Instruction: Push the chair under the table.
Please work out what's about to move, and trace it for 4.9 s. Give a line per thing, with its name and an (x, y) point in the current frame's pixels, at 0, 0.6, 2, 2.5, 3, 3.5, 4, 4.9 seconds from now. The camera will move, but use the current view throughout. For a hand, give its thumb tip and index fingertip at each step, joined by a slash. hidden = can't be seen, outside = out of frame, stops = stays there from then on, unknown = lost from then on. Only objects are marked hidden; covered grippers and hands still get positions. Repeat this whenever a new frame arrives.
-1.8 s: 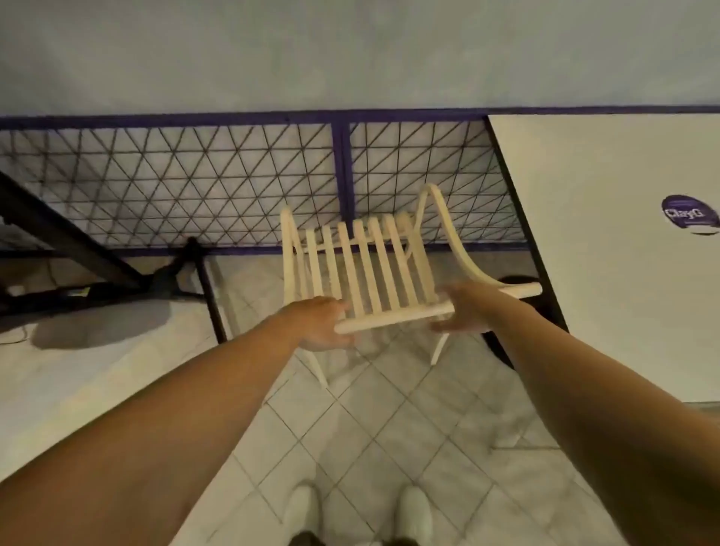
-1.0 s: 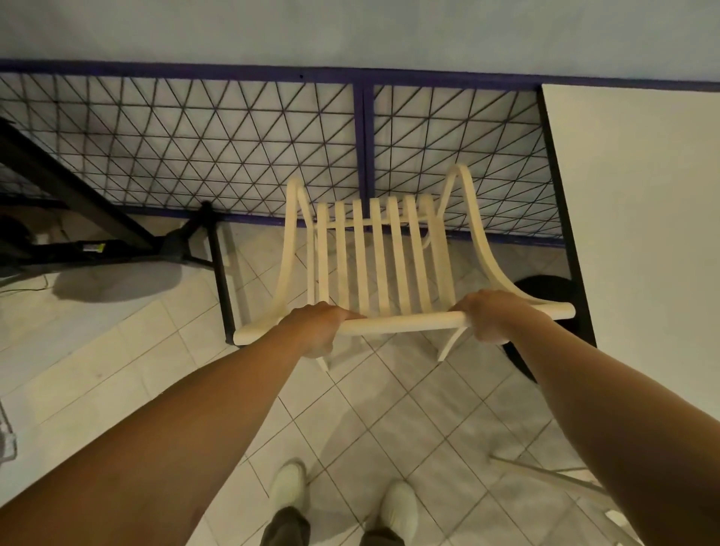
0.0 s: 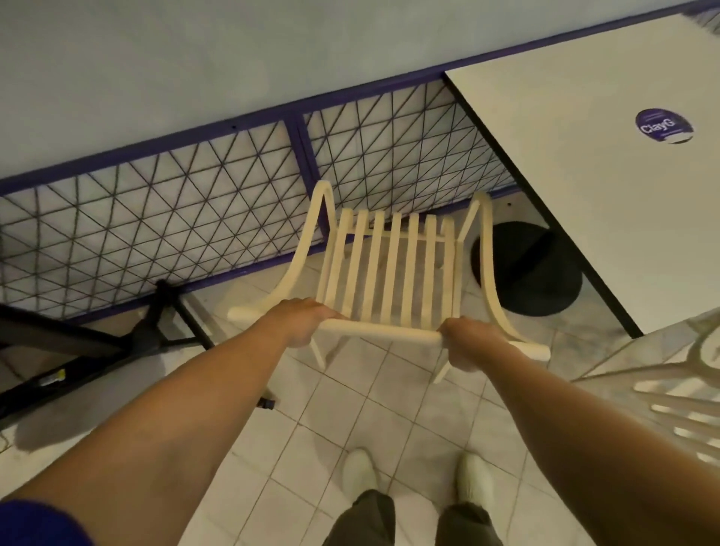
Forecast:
cream slatted armchair: (388, 284) (385, 283) (386, 277) (378, 267) (384, 268) (375, 263) (373, 258) (382, 247)
left hand: (302, 325)/(349, 314) (307, 334)/(342, 318) (289, 293)/(337, 298) (289, 282)/(332, 286) (291, 288)/(331, 287) (286, 282)/(332, 287) (283, 250)/(322, 265) (296, 224)/(327, 240)
right hand: (450, 353)/(441, 339) (433, 364)/(418, 342) (413, 369)/(392, 343) (401, 358)/(385, 331) (399, 363)/(384, 327) (403, 361)/(389, 321) (368, 352)/(364, 312) (341, 317)/(357, 294)

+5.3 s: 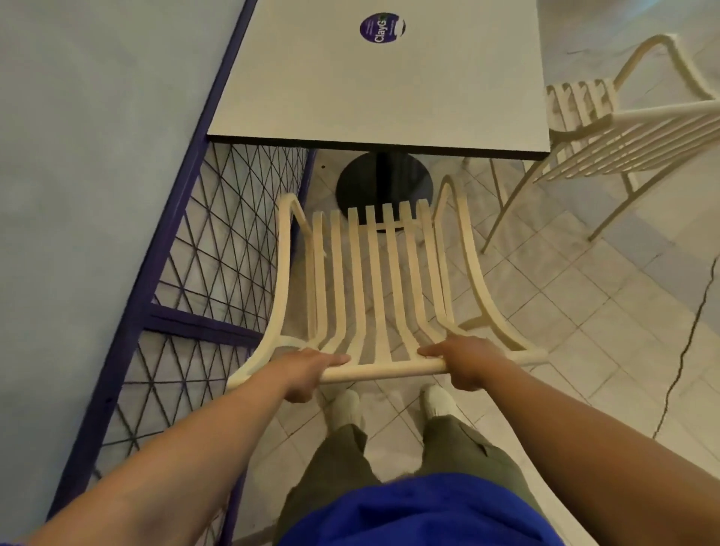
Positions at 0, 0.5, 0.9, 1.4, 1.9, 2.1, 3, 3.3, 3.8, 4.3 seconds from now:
cream slatted armchair: (378, 302) (364, 301) (356, 299) (357, 298) (356, 280) (355, 274) (355, 273) (356, 272) (355, 272) (364, 271)
left hand: (311, 383)/(352, 350) (272, 373)/(321, 347) (251, 364)/(300, 343) (247, 364)/(302, 342) (250, 336)/(300, 316) (250, 327)/(298, 307) (254, 322)/(300, 303) (255, 320)/(301, 302) (271, 340)/(299, 303) (337, 349)/(361, 302)
right hand: (457, 374)/(418, 346) (420, 380)/(385, 348) (394, 385)/(367, 352) (409, 386)/(375, 354) (406, 356)/(371, 329) (404, 346)/(370, 320) (395, 339)/(365, 312) (397, 339)/(367, 311) (377, 342)/(374, 309) (419, 342)/(426, 309)

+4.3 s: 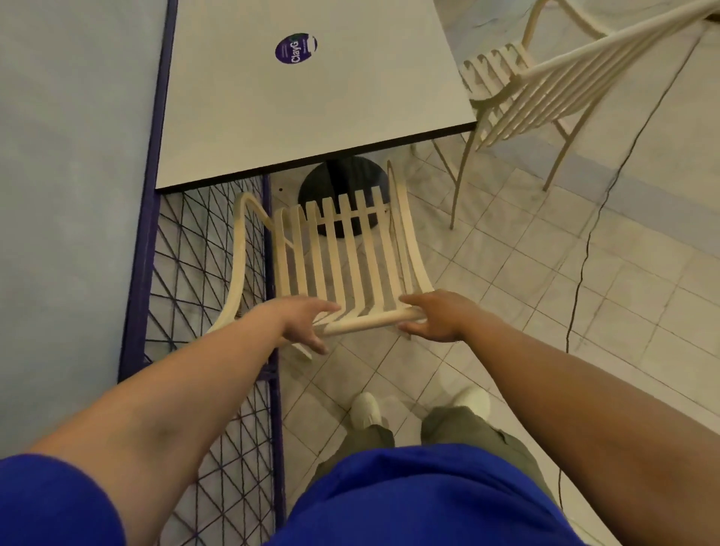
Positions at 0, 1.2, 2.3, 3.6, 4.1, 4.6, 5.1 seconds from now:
cream slatted armchair: (341, 276) (446, 151) stops
cream slatted armchair: (534, 96) (534, 96) (534, 96) (531, 79) (530, 68) (521, 64) (515, 72)
left hand: (328, 352)/(340, 303) (571, 238)/(558, 219) (640, 73)/(616, 72) (570, 65)/(583, 48) (616, 49)/(607, 29) (628, 33)/(605, 19) (629, 32)/(599, 26)
right hand: (401, 324)/(401, 293) (606, 237)/(604, 224) (660, 58)/(641, 61) (659, 27)/(618, 36) outside/(621, 3) outside outside

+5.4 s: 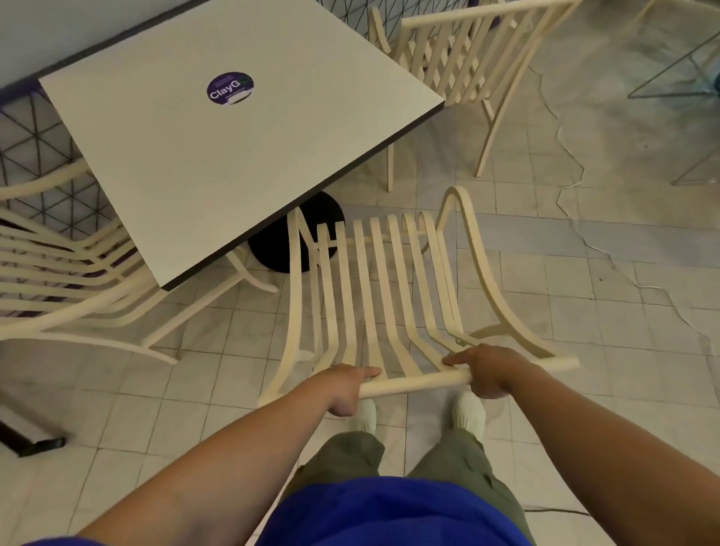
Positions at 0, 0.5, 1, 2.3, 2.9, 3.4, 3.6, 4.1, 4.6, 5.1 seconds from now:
cream slatted armchair: (385, 310) (398, 312) (402, 311) (400, 309) (415, 292) (405, 279) (401, 276) (395, 274) (385, 269) (378, 265)
left hand: (346, 406)/(380, 365) (351, 412)/(385, 370) (388, 411)/(410, 366) (402, 411)/(420, 363) (432, 391)/(445, 344) (430, 370)/(441, 323) (425, 363)/(435, 319) (416, 362)/(427, 319) (398, 354)/(414, 310) (391, 343)/(407, 301)
right hand: (477, 387)/(442, 357) (483, 385)/(446, 360) (509, 360)/(466, 344) (533, 330)/(491, 323) (547, 298)/(506, 298) (537, 274)/(497, 276) (530, 269)/(490, 270) (528, 268)/(489, 265) (513, 258)/(474, 259) (504, 252)/(467, 254)

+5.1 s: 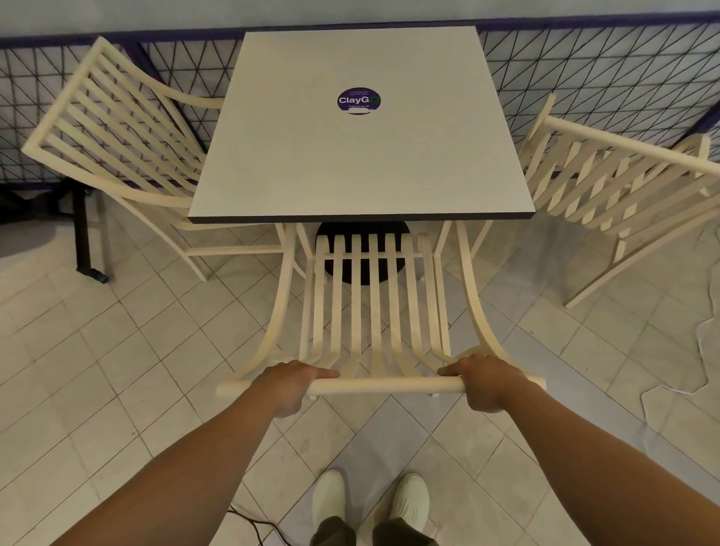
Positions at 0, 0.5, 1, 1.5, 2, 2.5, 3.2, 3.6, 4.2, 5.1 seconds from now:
cream slatted armchair: (375, 317) (375, 319) (372, 320) (371, 319) (367, 335) outside stops
cream slatted armchair: (610, 186) (610, 186) (610, 186) (610, 186) (610, 186) (610, 186) (610, 186) (610, 186) (610, 186) (627, 162)
left hand: (292, 389)/(341, 365) (291, 392)/(340, 368) (287, 393)/(338, 370) (289, 393)/(334, 365) (339, 428)/(337, 368) (410, 480)/(424, 425) outside/(588, 506) (689, 531)/(670, 480) (695, 308)/(674, 282) (654, 153)/(647, 132)
right hand: (469, 394)/(436, 367) (469, 396)/(435, 369) (465, 400)/(430, 373) (466, 393)/(433, 369) (429, 410)/(431, 368) (471, 491)/(491, 446) outside/(669, 541) outside outside (712, 167)/(702, 153)

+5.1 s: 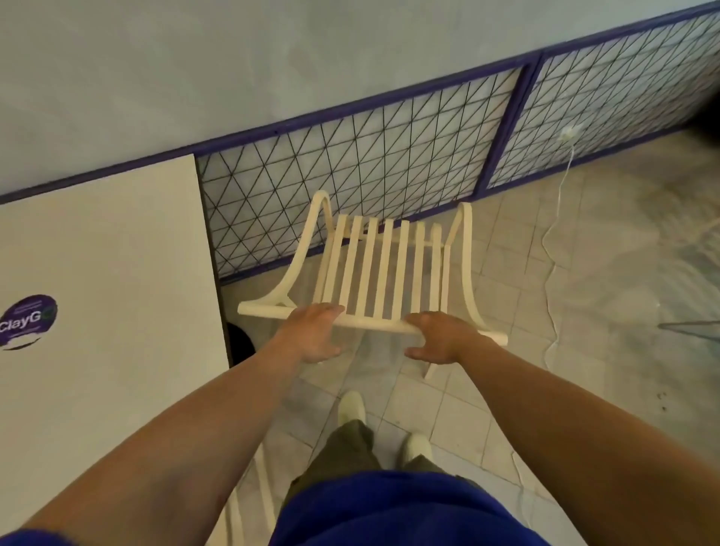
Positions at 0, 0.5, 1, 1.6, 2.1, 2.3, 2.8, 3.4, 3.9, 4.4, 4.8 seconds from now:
cream slatted armchair: (382, 281) (377, 287) (377, 285) (373, 285) (368, 285) (368, 286) (366, 287) (369, 285) (360, 289) (355, 281) (356, 283)
left hand: (343, 348)/(343, 306) (314, 325)/(343, 310) (313, 330)/(345, 313) (354, 343)/(372, 315) (365, 352)/(378, 318) (368, 353)/(379, 318) (372, 351)/(379, 318) (370, 356)/(377, 317) (391, 348)/(386, 314) (398, 338)/(388, 304) (398, 337)/(388, 302)
right hand: (405, 351)/(406, 315) (412, 340)/(393, 317) (421, 337)/(396, 313) (454, 306)/(421, 295) (459, 296)/(425, 292) (457, 295)/(425, 290) (467, 294)/(432, 284) (464, 285)/(424, 284) (463, 262)/(424, 270) (455, 241)/(421, 255) (453, 241)/(418, 255)

